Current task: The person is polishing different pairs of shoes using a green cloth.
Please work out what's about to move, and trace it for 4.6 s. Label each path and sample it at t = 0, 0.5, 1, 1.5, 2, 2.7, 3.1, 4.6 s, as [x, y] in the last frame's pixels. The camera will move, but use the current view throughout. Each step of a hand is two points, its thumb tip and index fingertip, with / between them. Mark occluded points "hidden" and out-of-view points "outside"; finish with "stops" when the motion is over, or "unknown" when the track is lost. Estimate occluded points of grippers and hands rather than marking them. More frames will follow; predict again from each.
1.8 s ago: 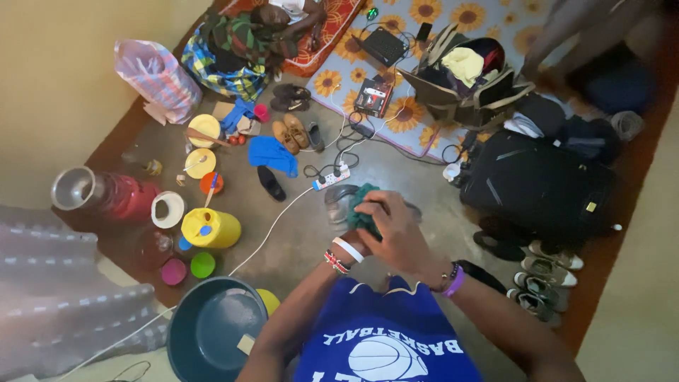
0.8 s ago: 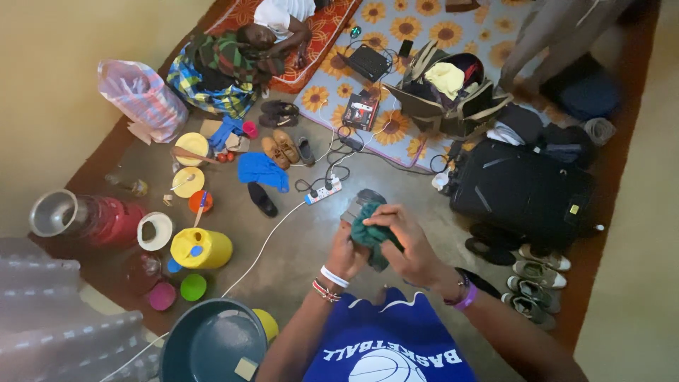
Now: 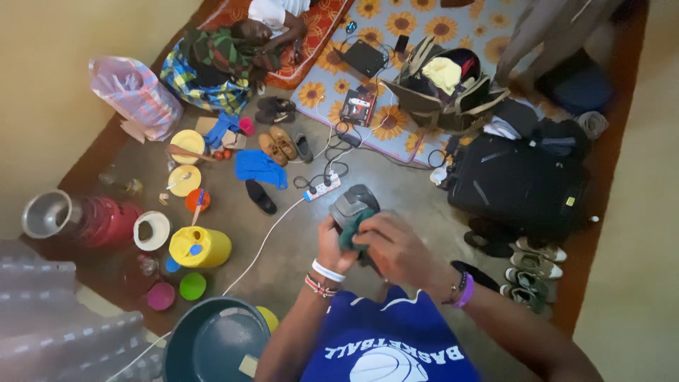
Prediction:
green cloth: [355, 231] [354, 217] [369, 210] [370, 206] [368, 220] [385, 196] [382, 184] [387, 187]
grey loafer with laces: [355, 210] [357, 232] [337, 228] [349, 193] [333, 184] [346, 189] [356, 203] [358, 210]
left hand: [338, 210]/[360, 201] [365, 224]/[369, 222] [359, 215]/[350, 201] [377, 224]/[367, 197] [340, 200]/[336, 191] [359, 215]/[363, 208] [369, 225]/[372, 209] [379, 222]/[361, 173]
right hand: [370, 249]/[357, 241] [368, 219]/[360, 207] [384, 233]/[365, 210] [378, 222]/[373, 208] [374, 225]/[371, 209] [384, 204]/[388, 191] [386, 202]/[381, 188] [389, 189]/[389, 166]

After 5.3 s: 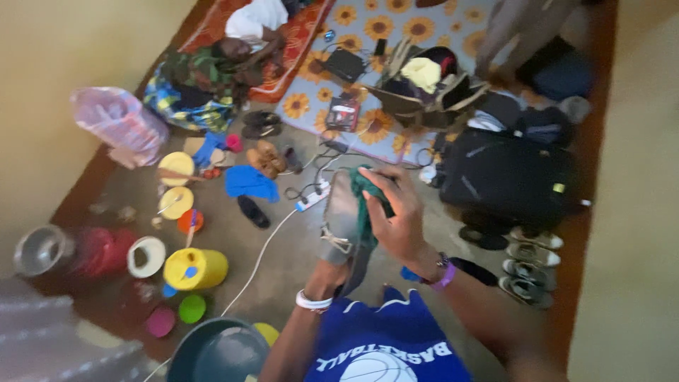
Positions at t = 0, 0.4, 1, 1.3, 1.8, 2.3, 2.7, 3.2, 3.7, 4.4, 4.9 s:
green cloth: [365, 196] [377, 189] [372, 204] [367, 203] [383, 197] [409, 194] [442, 207] [457, 256] [484, 322] [513, 314] [539, 302]
grey loafer with laces: [344, 223] [342, 231] [337, 245] [339, 242] [351, 237] [366, 223] [387, 223] [413, 245] [432, 290] [486, 296] [497, 280]
left hand: [352, 230]/[352, 199] [352, 238]/[349, 209] [358, 250]/[364, 240] [360, 250]/[363, 237] [367, 247]/[366, 225] [377, 236]/[383, 221] [394, 228]/[400, 222] [424, 243]/[433, 239] [412, 291]/[415, 293] [467, 299]/[481, 305] [476, 284]/[478, 293]
right hand: [367, 193]/[363, 172] [382, 177]/[375, 158] [362, 232]/[343, 220] [371, 235]/[347, 228] [396, 209]/[380, 195] [413, 207]/[414, 186] [437, 223]/[445, 202] [442, 258]/[463, 250] [491, 315]/[508, 323] [502, 326]/[526, 316] [534, 299]/[548, 294]

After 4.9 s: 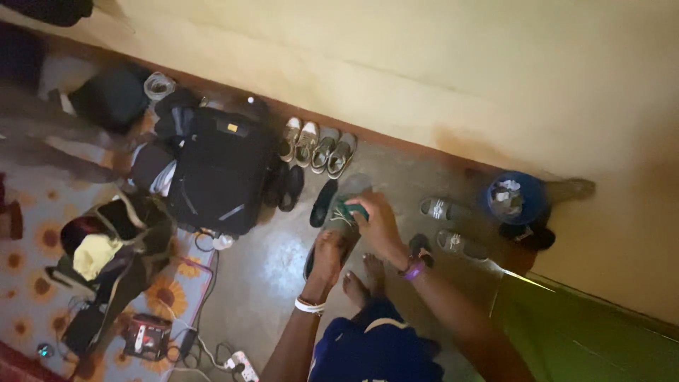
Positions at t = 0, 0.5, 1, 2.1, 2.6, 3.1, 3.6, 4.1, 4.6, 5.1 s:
green cloth: [355, 210] [374, 186] [415, 145] [395, 180] [394, 182] [397, 178] [410, 210] [386, 298] outside outside
grey loafer with laces: [339, 220] [363, 216] [396, 183] [387, 207] [388, 200] [413, 225] [413, 225] [413, 225] [413, 225] hidden
left hand: [343, 240]/[351, 237] [358, 222]/[368, 219] [393, 181]/[402, 182] [384, 211]/[387, 208] [390, 202]/[396, 202] [396, 182]/[389, 173] [420, 219]/[404, 204] [380, 306]/[371, 298] outside outside
right hand: [353, 212]/[348, 201] [380, 193]/[378, 183] [422, 144]/[416, 137] [400, 182]/[395, 173] [401, 185]/[394, 176] [396, 177]/[396, 171] [417, 211]/[408, 197] [399, 300]/[376, 280] outside outside

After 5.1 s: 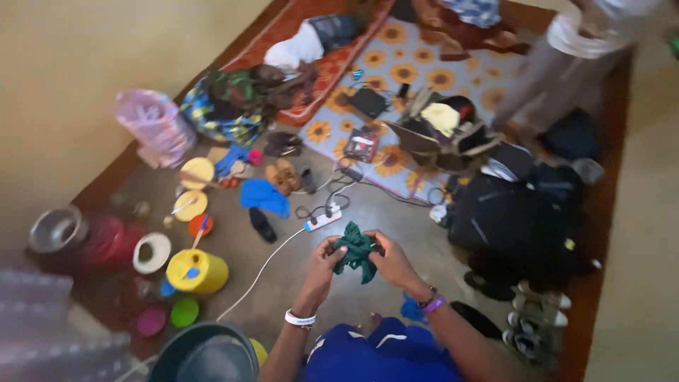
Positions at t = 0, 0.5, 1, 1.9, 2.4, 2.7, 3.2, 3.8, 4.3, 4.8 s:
green cloth: [355, 250] [330, 258] [301, 243] [282, 175] [283, 144] [287, 146] [293, 160] [291, 163] [281, 135] [280, 87]
grey loafer with laces: [308, 180] [308, 180] [308, 180] [308, 180] [308, 180] [308, 180] [292, 184] [298, 188] [293, 171] [287, 144]
left hand: [345, 251]/[345, 243] [323, 263]/[323, 252] [296, 250]/[291, 244] [280, 189]/[280, 174] [281, 152]/[275, 152] [282, 154]/[281, 152] [290, 174]/[291, 180] [290, 180]/[292, 180] [277, 169]/[280, 166] [268, 124]/[273, 119]
right hand: [371, 257]/[361, 239] [341, 244]/[341, 244] [291, 240]/[291, 236] [284, 162]/[286, 154] [275, 139]/[277, 136] [284, 145]/[284, 144] [292, 160]/[292, 159] [291, 163]/[289, 160] [281, 137]/[281, 130] [279, 89]/[279, 80]

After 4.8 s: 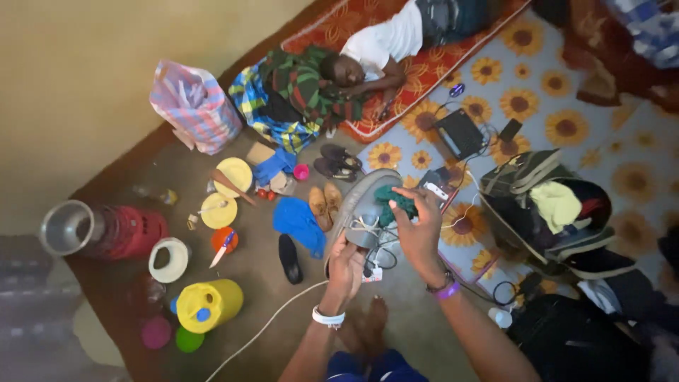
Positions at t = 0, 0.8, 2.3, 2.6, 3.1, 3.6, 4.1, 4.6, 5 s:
green cloth: [395, 204] [391, 285] outside outside outside outside outside outside outside
grey loafer with laces: [361, 218] [358, 241] [380, 338] [408, 366] outside outside outside outside outside
left hand: [355, 239]/[361, 222] [358, 267]/[364, 249] outside/[400, 381] outside outside outside outside outside outside
right hand: [392, 205]/[396, 191] [394, 297]/[390, 269] outside outside outside outside outside outside outside

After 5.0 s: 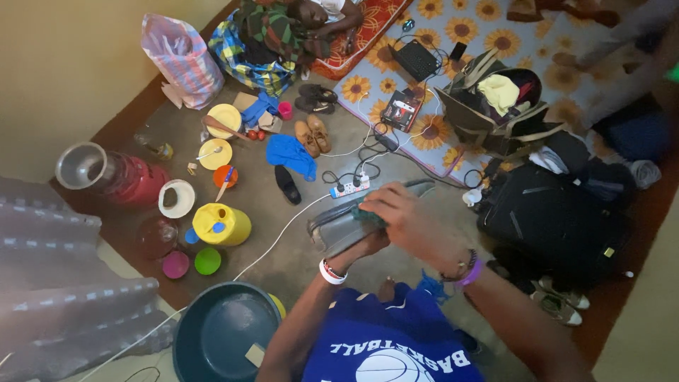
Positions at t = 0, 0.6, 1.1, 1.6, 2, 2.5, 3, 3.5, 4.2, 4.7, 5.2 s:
green cloth: [366, 213] [355, 225] [334, 225] [342, 235] [382, 215] [383, 215] [366, 228] [362, 236] [401, 198] [393, 202] [393, 199]
grey loafer with laces: [359, 220] [362, 220] [362, 221] [384, 218] [367, 216] [364, 212] [359, 214] [358, 207] [352, 210] [357, 206] [360, 207]
left hand: [389, 232]/[393, 221] [391, 242]/[386, 214] [386, 237]/[372, 207] [386, 234]/[375, 206] [395, 229]/[396, 217] [378, 210]/[376, 206] [381, 229]/[383, 222] [375, 230]/[378, 218] [370, 214]/[378, 207] [372, 212]/[379, 212] [376, 209]/[384, 210]
right hand: [392, 217]/[367, 204] [377, 226]/[351, 212] [364, 233]/[336, 220] [363, 238]/[337, 221] [401, 222]/[375, 210] [400, 225]/[371, 215] [388, 238]/[360, 230] [377, 244]/[350, 233] [417, 216]/[391, 201] [407, 223]/[385, 207] [409, 218]/[386, 205]

